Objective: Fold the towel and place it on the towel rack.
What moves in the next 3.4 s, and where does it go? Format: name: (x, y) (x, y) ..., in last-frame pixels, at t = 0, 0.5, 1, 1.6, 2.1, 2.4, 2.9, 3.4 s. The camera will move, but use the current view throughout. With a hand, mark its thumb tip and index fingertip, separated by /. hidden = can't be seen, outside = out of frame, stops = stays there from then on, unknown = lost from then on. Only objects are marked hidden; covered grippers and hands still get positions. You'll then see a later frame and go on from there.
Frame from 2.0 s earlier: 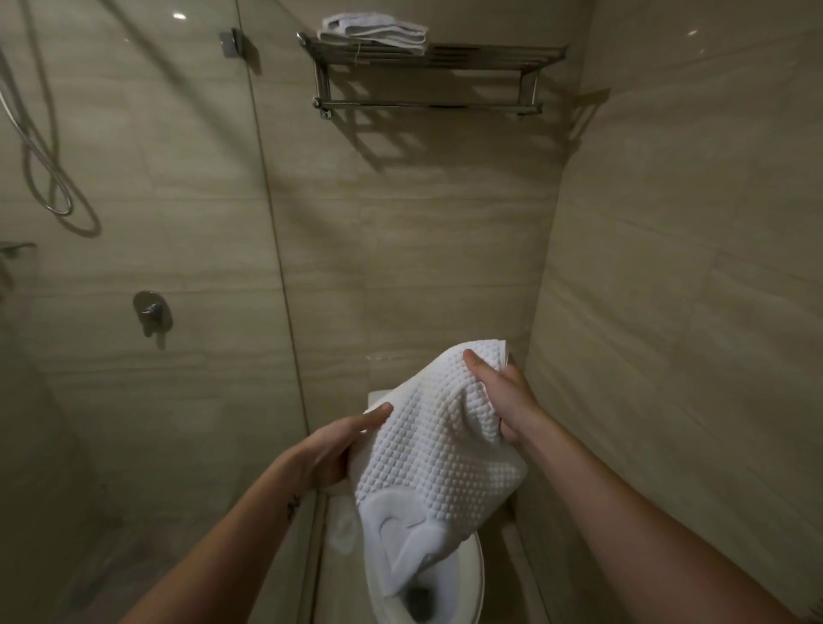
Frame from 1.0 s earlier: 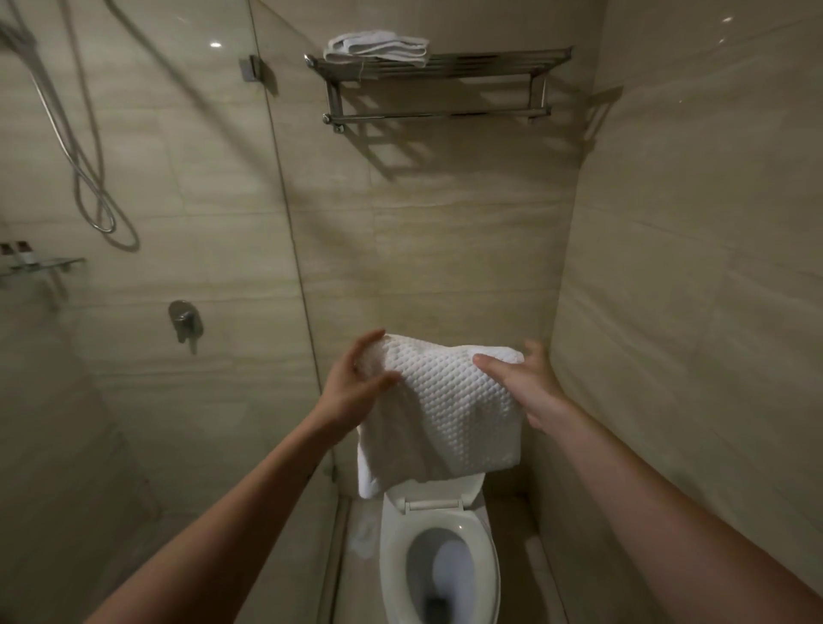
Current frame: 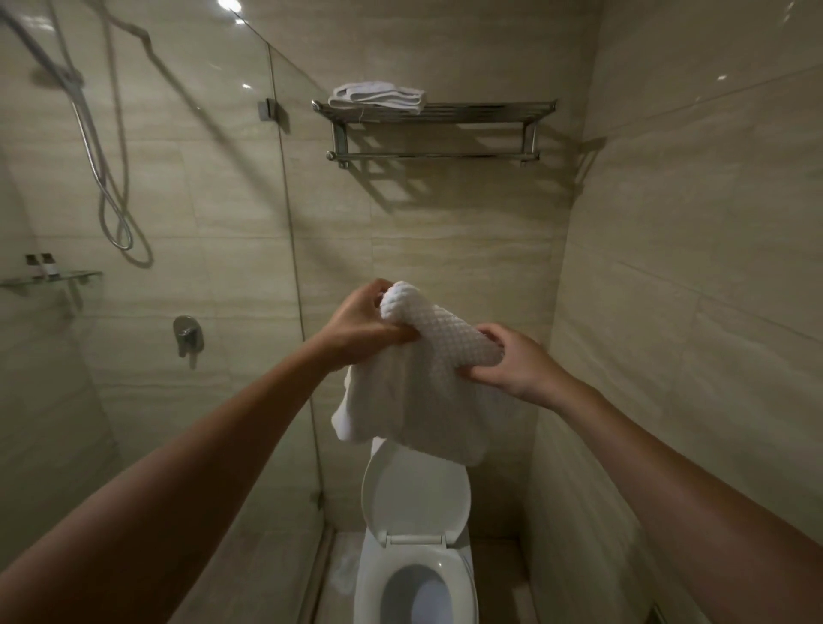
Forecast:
white waffle-textured towel: (418, 376) (452, 391) (449, 390) (431, 310) (406, 255) (401, 224) (419, 171) (457, 101)
left hand: (416, 339)/(404, 303) (440, 355)/(440, 332) (444, 316)/(421, 318) (403, 277)/(402, 267) (376, 196)/(389, 208) (374, 165)/(385, 175) (397, 108)/(404, 119) (439, 54)/(430, 58)
right hand: (452, 373)/(464, 346) (461, 345)/(465, 333) (462, 320)/(465, 317) (444, 253)/(451, 262) (420, 199)/(428, 215) (420, 179)/(440, 181) (432, 148)/(457, 119) (473, 82)/(497, 47)

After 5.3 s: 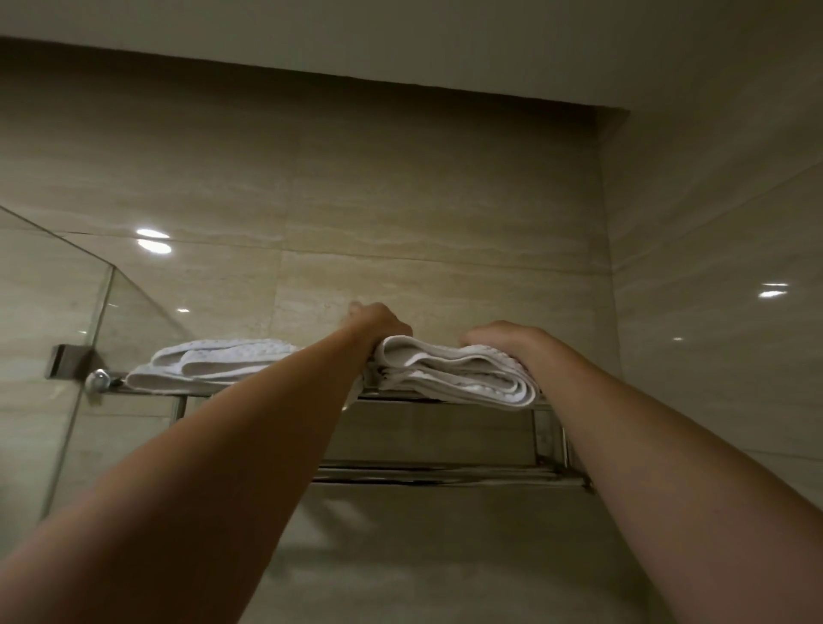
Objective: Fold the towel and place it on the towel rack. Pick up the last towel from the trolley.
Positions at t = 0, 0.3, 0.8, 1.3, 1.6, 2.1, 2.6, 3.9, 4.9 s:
white waffle-textured towel: (455, 373) (450, 375) (431, 381) (456, 375) (456, 375) (456, 375) (456, 375) hidden hidden
left hand: (399, 334)/(386, 340) (409, 353)/(403, 373) (407, 333)/(394, 361) (346, 451)/(362, 371) (259, 590)/(274, 465) unknown
right hand: (467, 349)/(477, 362) (445, 358)/(447, 381) (448, 348)/(460, 379) (399, 446)/(406, 380) (323, 578)/(340, 468) unknown

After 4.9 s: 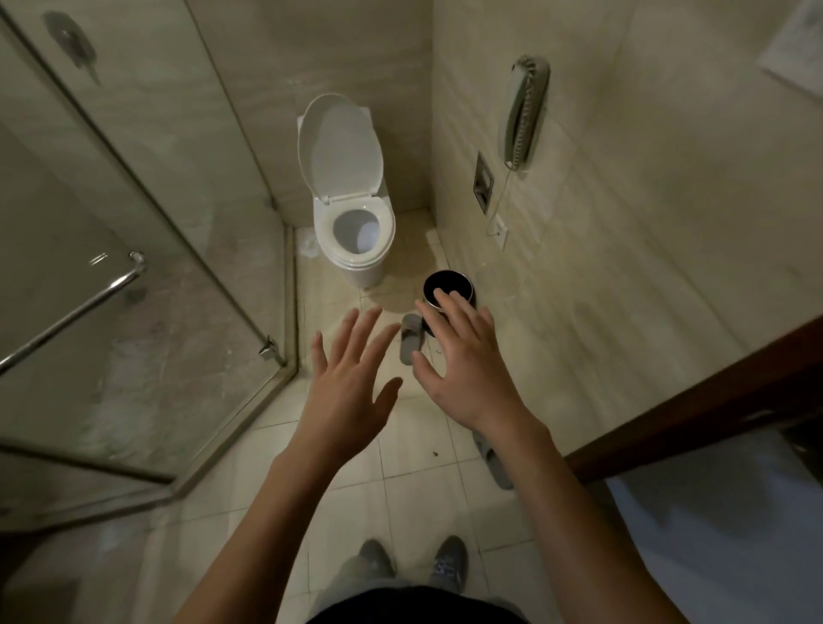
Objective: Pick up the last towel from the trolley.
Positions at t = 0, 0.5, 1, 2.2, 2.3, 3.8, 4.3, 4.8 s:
left hand: (399, 379)/(394, 324) (467, 504)/(458, 428) (614, 563)/(609, 483) outside outside outside outside outside
right hand: (413, 350)/(419, 300) (475, 478)/(489, 414) (638, 545)/(651, 467) outside outside outside outside outside

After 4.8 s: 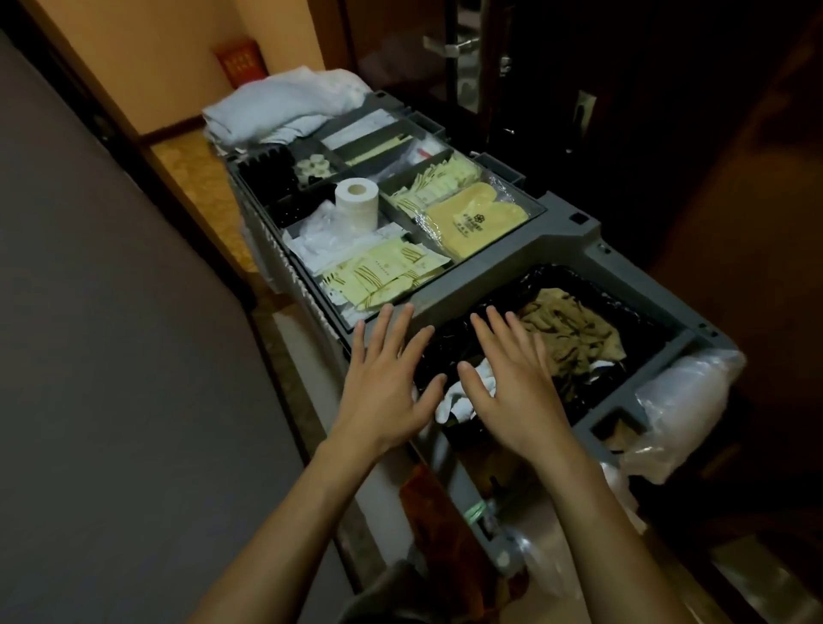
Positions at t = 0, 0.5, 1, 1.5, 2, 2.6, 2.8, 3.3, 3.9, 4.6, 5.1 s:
plain white hand towel: (283, 100) (283, 100) (283, 100) (283, 100) (283, 100) (283, 100) (283, 100) (283, 100) (283, 100) (254, 108) (272, 86)
left hand: (443, 370)/(429, 322) (355, 266)/(352, 238) (321, 231)/(320, 205) (297, 218)/(296, 193) (260, 162)/(263, 146) (243, 146)/(245, 129) (241, 141)/(243, 125) (228, 115)/(233, 108) (206, 118)/(218, 101) (200, 64)/(213, 50) (224, 38)/(236, 18)
right hand: (465, 360)/(476, 310) (372, 274)/(383, 234) (326, 229)/(335, 194) (309, 215)/(315, 180) (262, 165)/(267, 141) (261, 142)/(266, 118) (261, 137)/(266, 112) (239, 112)/(244, 94) (218, 120)/(230, 100) (223, 55)/(226, 51) (236, 43)/(244, 23)

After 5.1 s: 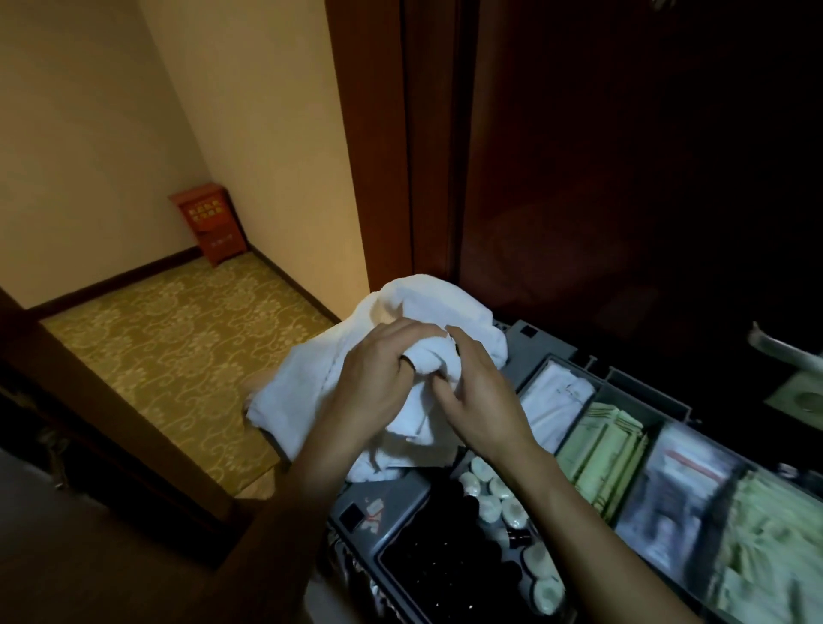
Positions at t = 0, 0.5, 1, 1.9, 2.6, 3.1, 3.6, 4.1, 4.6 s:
plain white hand towel: (424, 373) (481, 371) (531, 397) (726, 447) (787, 448) (748, 492) outside outside outside
left hand: (409, 361)/(445, 332) (503, 383)/(484, 324) (559, 396)/(585, 344) outside outside unknown
right hand: (438, 370)/(443, 327) (534, 392)/(518, 343) (606, 415)/(581, 351) outside outside outside outside unknown

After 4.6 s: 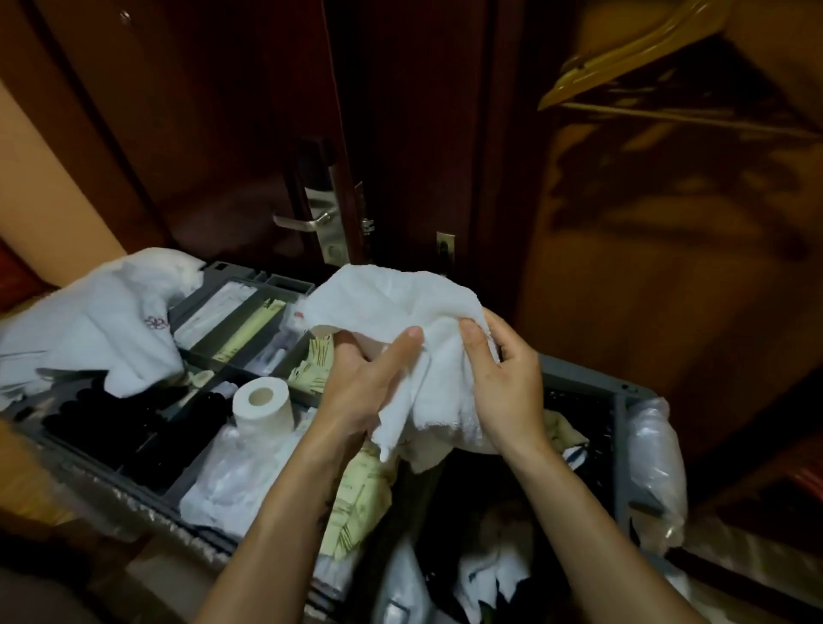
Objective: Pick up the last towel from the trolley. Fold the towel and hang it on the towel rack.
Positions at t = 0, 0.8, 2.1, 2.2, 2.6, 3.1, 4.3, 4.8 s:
plain white hand towel: (414, 350) (519, 404) outside outside outside hidden hidden hidden
left hand: (431, 338)/(395, 325) (515, 398)/(469, 378) outside outside unknown
right hand: (472, 327)/(464, 306) (565, 393)/(552, 382) outside outside outside unknown

